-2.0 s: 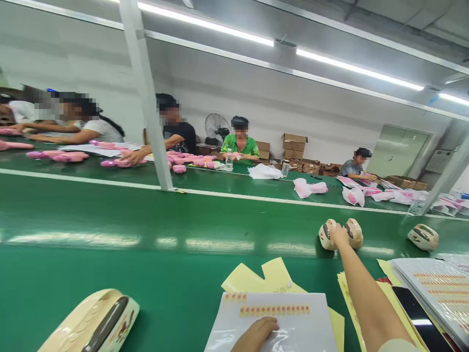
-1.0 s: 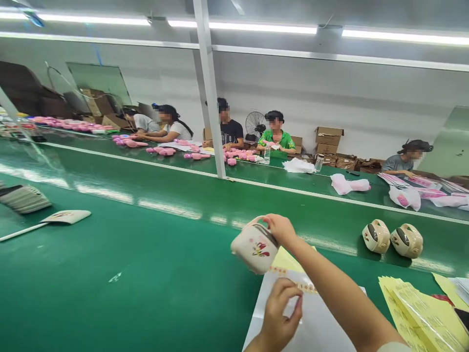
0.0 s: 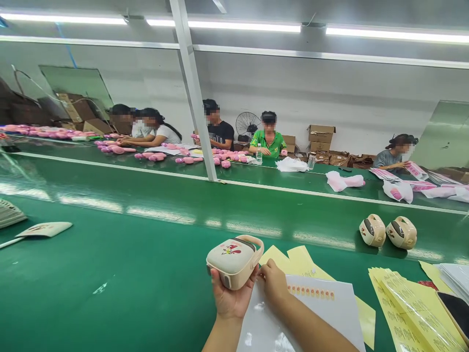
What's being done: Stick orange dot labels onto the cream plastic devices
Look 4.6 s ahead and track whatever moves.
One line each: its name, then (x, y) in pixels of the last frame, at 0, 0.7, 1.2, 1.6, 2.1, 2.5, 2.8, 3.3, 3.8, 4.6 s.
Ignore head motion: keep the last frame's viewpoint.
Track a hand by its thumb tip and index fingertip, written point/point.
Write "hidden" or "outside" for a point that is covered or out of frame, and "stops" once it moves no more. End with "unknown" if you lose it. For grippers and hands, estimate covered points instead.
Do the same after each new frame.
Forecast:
cream plastic device with handle: (234, 261) (261, 271) (266, 271) (273, 276) (272, 271) (301, 285) (312, 295) (315, 300) (316, 300) (319, 296)
white sheet of orange dot labels: (304, 318) (320, 316) stops
left hand: (208, 272)/(225, 249) (238, 273)/(258, 259) (245, 273)/(262, 260) (248, 276)/(272, 267) (249, 272)/(270, 264) (304, 318)/(282, 263) (310, 346)/(296, 273) outside/(303, 281) outside/(302, 280) (303, 345)/(295, 278)
right hand: (259, 276)/(256, 278) (275, 273)/(278, 273) (281, 272)/(278, 275) (283, 260)/(286, 258) (289, 261)/(286, 262) (311, 266)/(305, 253) (307, 284)/(299, 270) (317, 292)/(302, 281) (316, 291)/(308, 287) (321, 292)/(302, 264)

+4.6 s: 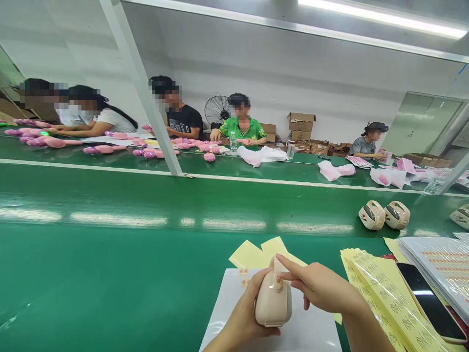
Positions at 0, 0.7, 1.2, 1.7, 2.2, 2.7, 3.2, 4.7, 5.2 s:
cream plastic device with handle: (273, 298) (276, 297) (301, 222) (324, 217) (312, 224) (312, 224) (312, 224) (335, 222) (354, 221)
white sheet of orange dot labels: (286, 332) (286, 332) (279, 305) (278, 308) (269, 314) (265, 317) (268, 319) (280, 298) (281, 300)
left hand: (277, 334)/(269, 271) (273, 333)/(268, 271) (260, 283)/(259, 267) (238, 262)/(236, 262) (242, 263)/(244, 263) (241, 262)/(244, 261) (247, 271)/(243, 260) (243, 275)/(240, 270) unknown
right hand: (292, 283)/(274, 257) (270, 267)/(269, 265) (313, 216)/(309, 214) (304, 217)/(303, 212) (255, 269)/(250, 272) (248, 278)/(246, 279) (250, 277)/(247, 282) (328, 229)/(331, 217) (355, 224)/(360, 224)

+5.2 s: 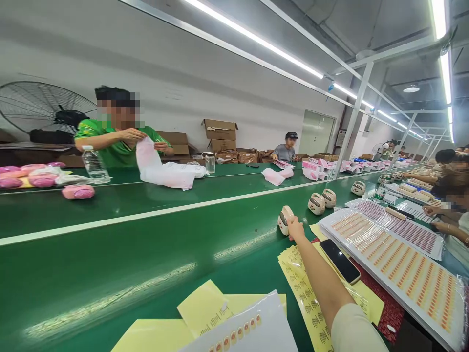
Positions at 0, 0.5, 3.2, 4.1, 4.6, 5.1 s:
cream plastic device with handle: (286, 220) hidden (302, 218) stops

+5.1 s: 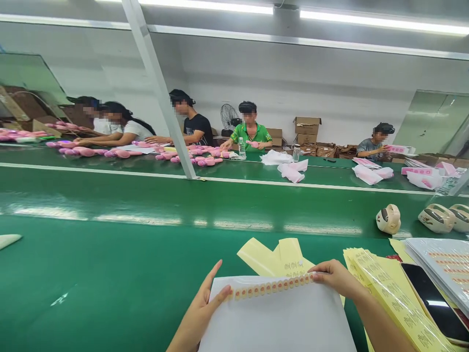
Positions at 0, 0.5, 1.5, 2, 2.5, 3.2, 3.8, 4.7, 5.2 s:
white sheet of orange dot labels: (277, 318) (279, 321) (283, 316) (282, 316) (279, 318) (275, 310) (272, 309) (279, 284) (283, 292)
left hand: (229, 281)/(219, 263) (237, 320)/(238, 278) (248, 288)/(234, 294) (239, 292)/(238, 276) (255, 297)/(274, 280) (277, 290)/(274, 265) (270, 284)/(266, 263) unknown
right hand: (311, 276)/(306, 280) (317, 282)/(312, 286) (317, 271)/(316, 276) (315, 275)/(317, 273) (309, 289)/(296, 275) (286, 281)/(280, 264) (283, 282)/(275, 267) (286, 281)/(292, 263) (309, 287)/(314, 269)

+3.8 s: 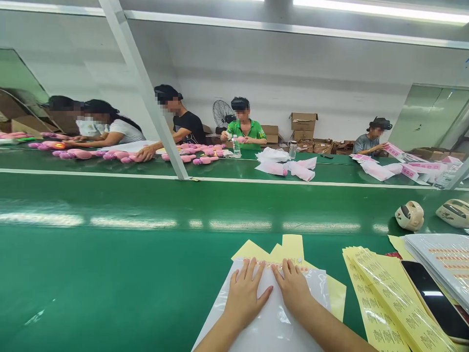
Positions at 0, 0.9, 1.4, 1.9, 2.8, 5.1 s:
white sheet of orange dot labels: (271, 311) (274, 284) (278, 292) (282, 301) (283, 305) (281, 318)
long yellow backing sheet: (251, 252) (251, 252) (251, 252) (251, 252) (251, 252) (348, 238)
right hand: (282, 282)/(273, 267) (285, 282)/(291, 263) (308, 287)/(313, 268) (309, 281)/(307, 257) (320, 257)/(313, 254) (355, 269)/(351, 264)

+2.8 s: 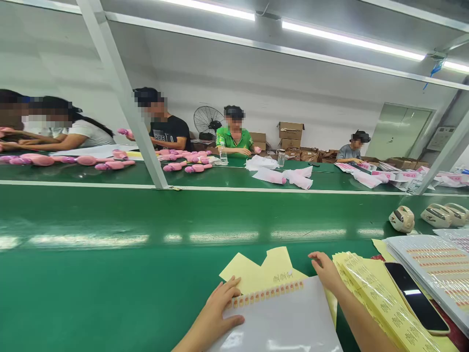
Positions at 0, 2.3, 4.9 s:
white sheet of orange dot labels: (275, 321) (273, 336) (296, 290)
long yellow backing sheet: (244, 272) (337, 244) hidden
stack of yellow printed label sheets: (377, 301) (377, 301) (389, 311)
left hand: (239, 320)/(243, 302) (235, 315)/(238, 281) (386, 307)/(358, 276)
right hand: (312, 265)/(304, 262) (346, 274)/(342, 269) (395, 311)/(405, 285)

